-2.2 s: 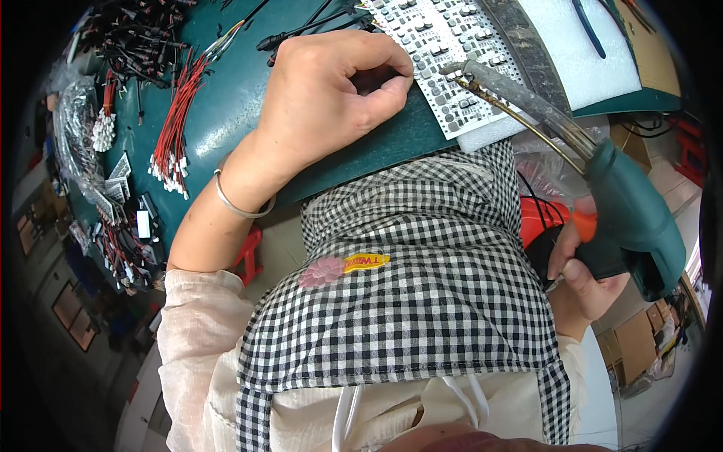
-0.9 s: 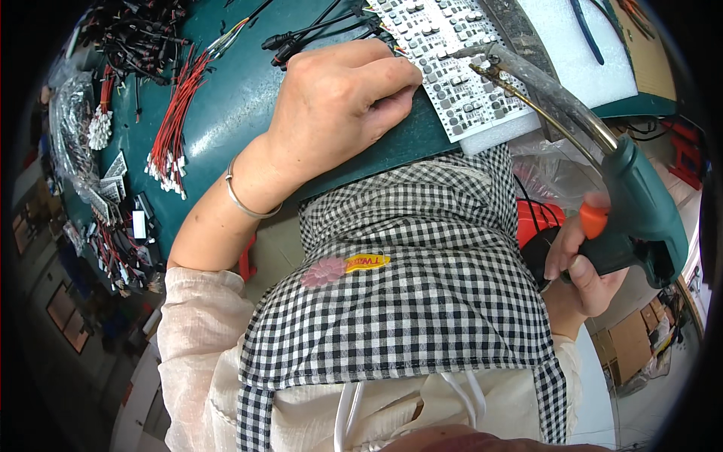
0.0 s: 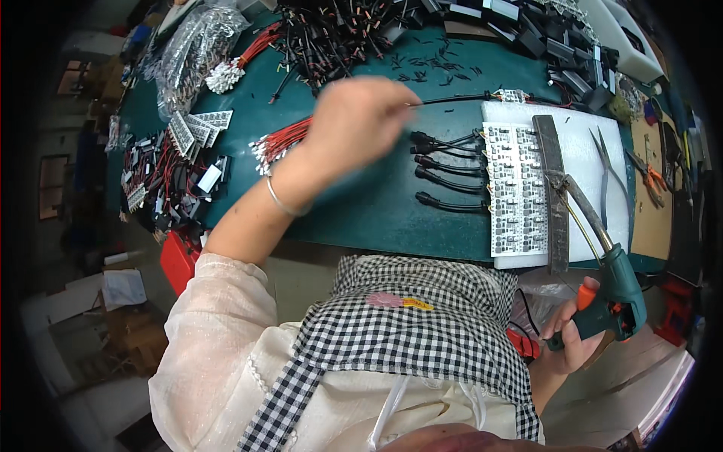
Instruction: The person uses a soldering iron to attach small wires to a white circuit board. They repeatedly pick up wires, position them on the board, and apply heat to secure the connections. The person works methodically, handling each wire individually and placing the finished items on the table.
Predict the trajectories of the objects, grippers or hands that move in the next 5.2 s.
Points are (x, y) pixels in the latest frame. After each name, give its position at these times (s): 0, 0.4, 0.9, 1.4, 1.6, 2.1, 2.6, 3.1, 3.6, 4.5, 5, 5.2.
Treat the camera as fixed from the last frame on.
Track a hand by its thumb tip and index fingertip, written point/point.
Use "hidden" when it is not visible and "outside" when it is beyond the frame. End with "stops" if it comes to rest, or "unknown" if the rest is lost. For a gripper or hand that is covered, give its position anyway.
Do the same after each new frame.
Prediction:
green soldering gun: (617, 282) (613, 288) (621, 249) (600, 250) (600, 242) (599, 238) (599, 236) (599, 235) (601, 245) (612, 324) (608, 319) (607, 317)
short black connector cable: hidden hidden (531, 233) (499, 253) (508, 256) (511, 257) (509, 260) (499, 260) (512, 272) (514, 187) stops
left hand: (407, 113)/(411, 103) (333, 67)/(344, 64) (527, 240)/(521, 219) (494, 271)/(522, 243) (507, 265)/(516, 251) (507, 261)/(510, 257) (505, 268)/(510, 256) (504, 267)/(510, 252) (502, 269)/(515, 263) (516, 190)/(517, 182) stops
right hand: (571, 322)/(590, 275) (569, 323)/(588, 279) (553, 275)/(586, 235) (520, 278)/(572, 236) (517, 275)/(566, 233) (524, 269)/(565, 231) (522, 272)/(560, 233) (521, 271)/(561, 231) (524, 272)/(568, 232) (563, 354)/(584, 307) (558, 347)/(579, 304) (557, 346)/(579, 302)

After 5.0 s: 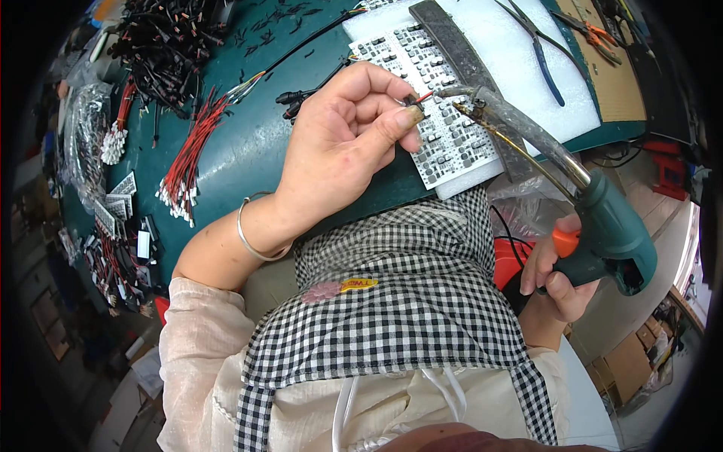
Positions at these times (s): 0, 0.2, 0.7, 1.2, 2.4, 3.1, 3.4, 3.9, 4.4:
green soldering gun: (608, 220) (606, 218) (616, 158) (568, 137) (566, 139) (560, 148) (550, 133) (611, 210) (591, 218)
short black connector cable: (409, 102) (409, 103) (446, 174) (457, 202) (451, 194) (441, 208) (454, 235) (405, 155) (401, 150)
left hand: (411, 104)/(411, 96) (410, 105)/(410, 97) (438, 169)/(450, 169) (452, 196)/(455, 202) (445, 205)/(445, 186) (434, 216)/(433, 191) (445, 246)/(444, 218) (397, 165)/(397, 150) (389, 157)/(388, 145)
right hand: (554, 275)/(564, 208) (552, 273)/(563, 206) (532, 210)/(563, 146) (474, 212)/(504, 137) (472, 203)/(516, 135) (481, 221)/(515, 148) (476, 224)/(491, 131) (579, 272)/(572, 200) (553, 288)/(566, 216)

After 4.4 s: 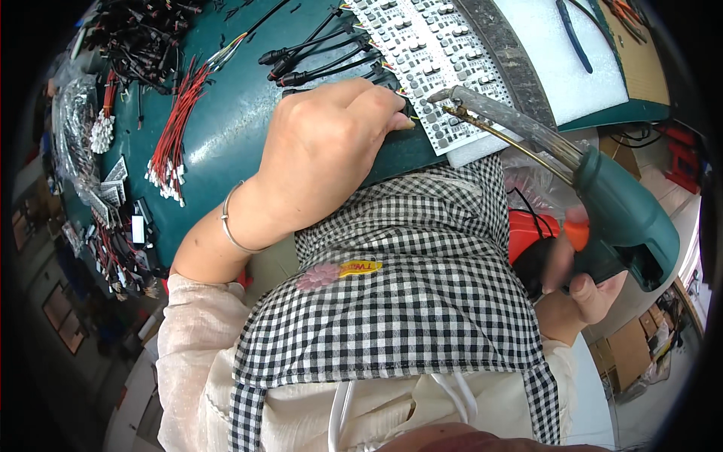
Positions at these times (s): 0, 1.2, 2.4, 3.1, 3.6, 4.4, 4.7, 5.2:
green soldering gun: (621, 206) (597, 189) (602, 224) (598, 215) (601, 204) (648, 227) (636, 245) (648, 252)
short black connector cable: (406, 111) (404, 110) (407, 108) (409, 112) (408, 110) (406, 108) (384, 120) (403, 117)
right hand: (576, 283)/(591, 197) (549, 262)/(575, 198) (556, 282)/(576, 223) (540, 277)/(569, 221) (549, 269)/(576, 216) (594, 288)/(604, 205) (584, 303)/(597, 224) (590, 300)/(606, 226)

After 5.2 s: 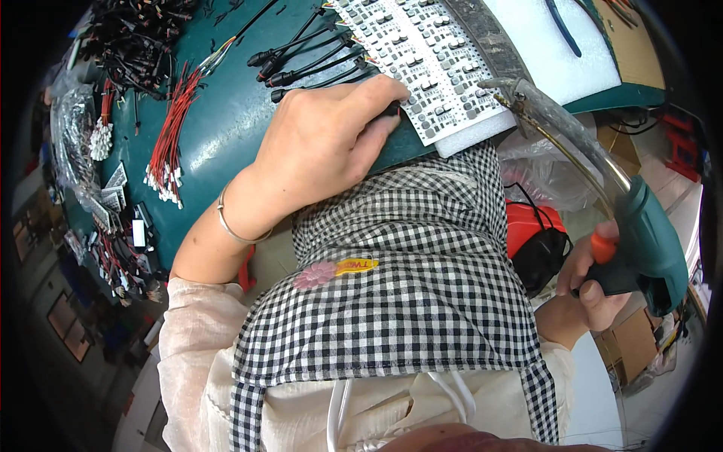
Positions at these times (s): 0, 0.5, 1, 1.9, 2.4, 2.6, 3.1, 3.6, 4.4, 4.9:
green soldering gun: (648, 235) (634, 210) (627, 190) (615, 182) (616, 178) (617, 183) (617, 185) (632, 252) (598, 230) (588, 230)
short black connector cable: (390, 110) (374, 106) (381, 102) (383, 105) (384, 107) (378, 108) (364, 111) (384, 110) (374, 109) (372, 112)
left hand: (390, 117)/(393, 94) (390, 109)/(398, 99) (386, 109)/(395, 98) (372, 110)/(387, 103) (374, 107)/(386, 99) (369, 105)/(383, 99) (378, 104)/(389, 95) (379, 112)/(384, 102) (397, 107)/(385, 97) (387, 108)/(389, 102)
right hand: (591, 288)/(604, 211) (585, 271)/(589, 194) (581, 255)/(587, 181) (578, 241)/(580, 170) (576, 242)/(575, 171) (576, 244)/(578, 170) (574, 251)/(575, 173) (569, 297)/(593, 224) (538, 281)/(552, 219) (523, 273)/(544, 225)

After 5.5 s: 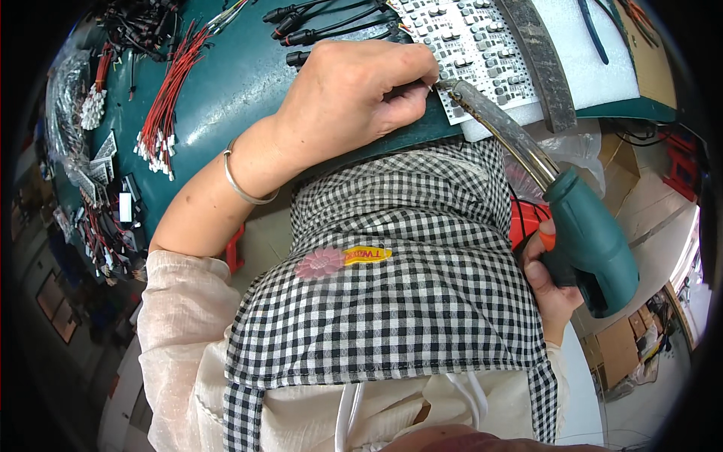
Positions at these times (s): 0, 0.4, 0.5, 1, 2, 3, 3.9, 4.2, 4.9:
green soldering gun: (587, 228) (591, 229) (590, 230) (635, 229) (615, 235) (602, 229) (598, 232) (629, 227) (634, 199)
right hand: (522, 260)/(550, 219) (526, 261)/(555, 216) (526, 257)/(556, 215) (567, 276)/(585, 204) (557, 277)/(576, 209) (536, 266)/(562, 223) (527, 262)/(557, 230) (564, 272)/(583, 206) (580, 257)/(594, 176)

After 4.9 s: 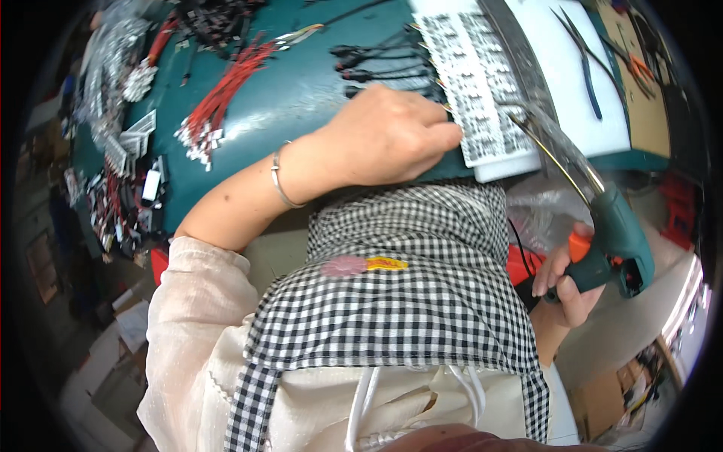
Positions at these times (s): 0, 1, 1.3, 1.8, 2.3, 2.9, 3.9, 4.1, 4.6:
green soldering gun: (616, 232) (618, 217) (635, 180) (627, 160) (608, 150) (603, 154) (603, 162) stops
short black connector cable: hidden outside (471, 109) (501, 194) (508, 195) (507, 198) (498, 198) (504, 193) (505, 206)
left hand: (432, 143)/(444, 136) (259, 14)/(256, 23) (454, 114)/(435, 116) (485, 201)/(474, 195) (506, 206)/(499, 201) (510, 202)/(496, 215) (511, 186)/(501, 206) (506, 191)/(499, 206) (509, 198)/(491, 231)
right hand: (566, 281)/(582, 216) (565, 266)/(582, 204) (562, 213)/(590, 158) (546, 192)/(583, 142) (529, 195)/(569, 141) (523, 196)/(561, 146) (520, 201)/(564, 150) (525, 200)/(564, 152) (536, 203)/(559, 145)

